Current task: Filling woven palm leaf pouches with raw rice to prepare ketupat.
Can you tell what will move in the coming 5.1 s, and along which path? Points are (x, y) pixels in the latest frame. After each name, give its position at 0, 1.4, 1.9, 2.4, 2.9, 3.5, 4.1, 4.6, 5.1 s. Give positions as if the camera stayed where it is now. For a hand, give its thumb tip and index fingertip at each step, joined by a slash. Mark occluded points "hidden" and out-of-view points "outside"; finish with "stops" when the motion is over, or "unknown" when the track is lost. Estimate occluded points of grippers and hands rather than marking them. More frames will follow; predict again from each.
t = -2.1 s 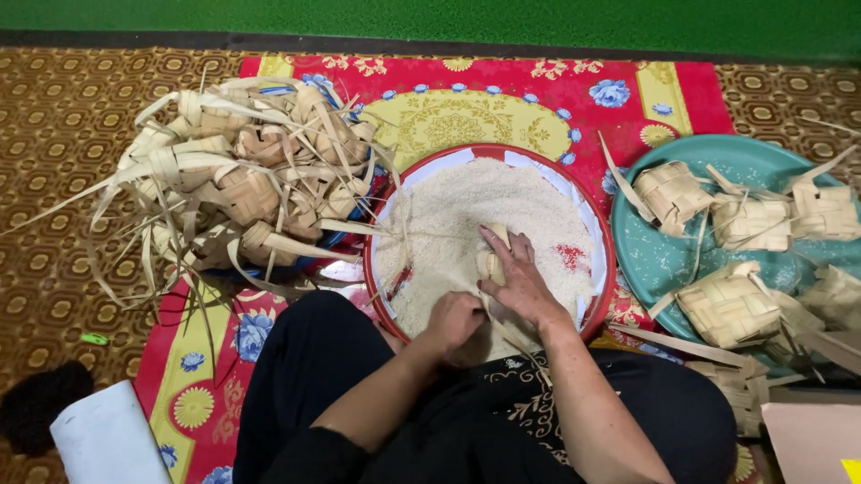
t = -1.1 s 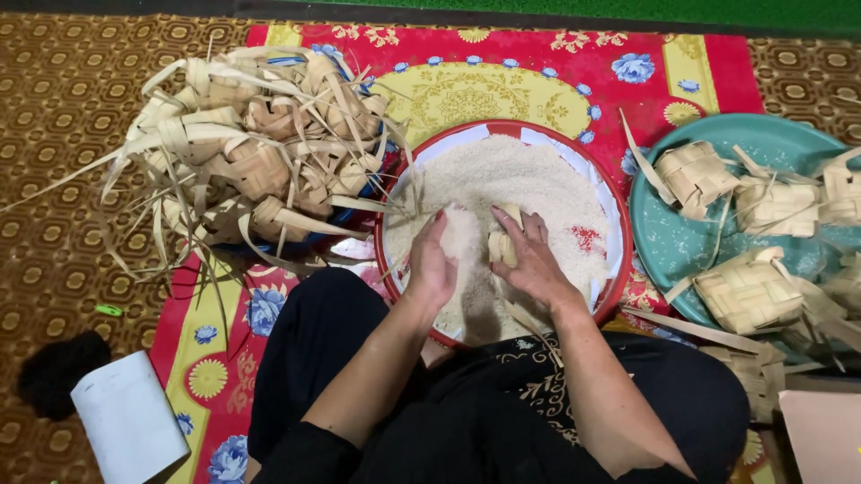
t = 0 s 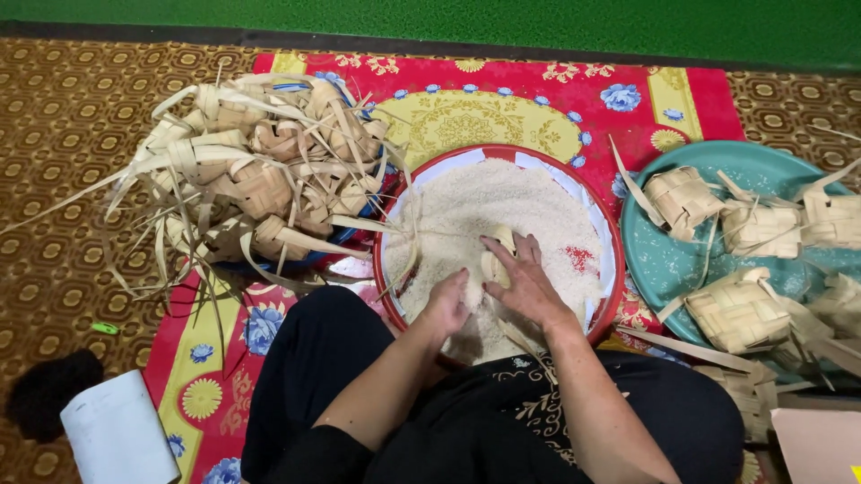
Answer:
left hand: (463, 269)/(466, 271) (461, 265)/(466, 268) (468, 230)/(473, 212) (474, 276)/(448, 264) (452, 237)/(461, 226) (463, 252)/(454, 235) (472, 270)/(479, 243) (471, 273)/(471, 241) (468, 257)/(474, 254)
right hand: (487, 293)/(483, 242) (485, 294)/(488, 235) (489, 292)/(490, 238) (484, 295)/(488, 235) (484, 294)/(483, 237) (483, 297)/(477, 236) (511, 248)/(535, 234) (512, 253)/(526, 250) (506, 255)/(520, 253)

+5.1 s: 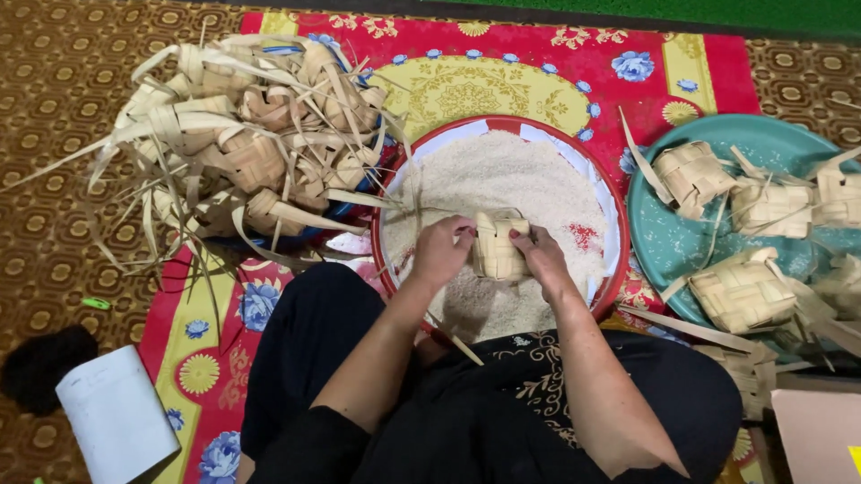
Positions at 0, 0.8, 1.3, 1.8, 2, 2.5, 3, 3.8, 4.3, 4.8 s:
woven palm leaf pouch: (500, 249) (477, 233) (487, 252) (483, 250) (482, 261) (458, 239) (474, 246) (503, 257) (489, 272) (501, 268)
left hand: (469, 234)/(476, 231) (450, 214)/(475, 212) (464, 229)/(495, 246) (467, 221)/(490, 229) (468, 236)/(471, 224) (435, 219)/(463, 231) (452, 217)/(481, 237) (513, 277)/(508, 238) (493, 259)/(496, 253) (508, 243)/(515, 220)
right hand: (509, 233)/(523, 231) (482, 257)/(496, 214) (501, 243)/(502, 210) (500, 240)/(497, 206) (489, 238)/(485, 206) (548, 226)/(554, 207) (506, 257)/(498, 233) (524, 230)/(512, 218) (508, 239)/(494, 226) (522, 236)/(508, 229)

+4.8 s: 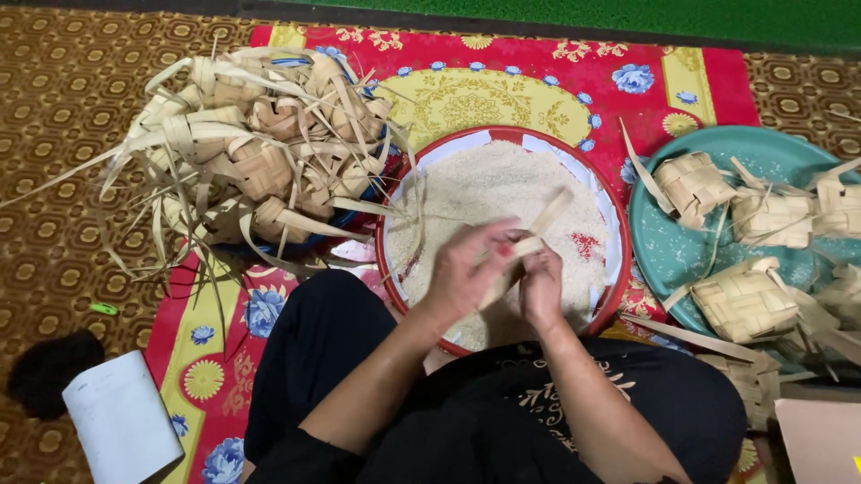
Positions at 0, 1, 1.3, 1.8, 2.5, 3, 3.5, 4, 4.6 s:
woven palm leaf pouch: (503, 276) (513, 287) (493, 282) (436, 237) (279, 138) (306, 145) (307, 148) (317, 162) (317, 162)
left hand: (510, 250)/(516, 228) (526, 271)/(519, 264) (496, 256)/(499, 263) (425, 195)/(430, 207) (256, 107)/(263, 112) (314, 134)/(289, 116) (310, 140)/(269, 111) (359, 201)/(328, 175) (434, 274)/(423, 249)
right hand: (524, 244)/(510, 237) (542, 230)/(515, 246) (563, 215)/(542, 223) (557, 235)/(542, 229) (541, 242)/(530, 235) (538, 247)/(526, 237) (536, 245)/(525, 237) (538, 244)/(526, 234) (583, 255)/(575, 240)

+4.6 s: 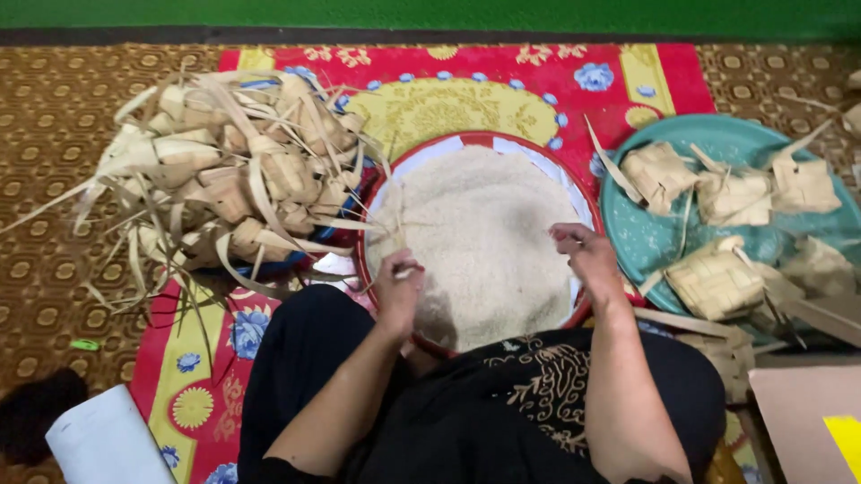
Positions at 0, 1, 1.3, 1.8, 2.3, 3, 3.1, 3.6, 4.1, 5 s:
heap of raw white rice: (476, 246) (480, 239) (476, 243) (477, 253) (472, 237) (475, 233) (476, 238) (491, 246) (493, 265) (485, 256)
left hand: (421, 274)/(408, 250) (356, 225)/(336, 201) (364, 236)/(339, 212) (407, 255)/(388, 245) (404, 246)/(386, 230) (401, 240)/(387, 224) (403, 239)/(388, 224) (424, 231)/(422, 219) (493, 269)/(493, 247) (417, 277)/(394, 246)
right hand: (563, 244)/(555, 230) (538, 241)/(571, 221) (515, 233)/(540, 213) (547, 216)/(571, 197) (503, 216)/(502, 195) (507, 192)/(499, 177) (500, 177)/(497, 161) (468, 239)/(459, 230) (526, 256)/(530, 234) (475, 345)/(442, 340)

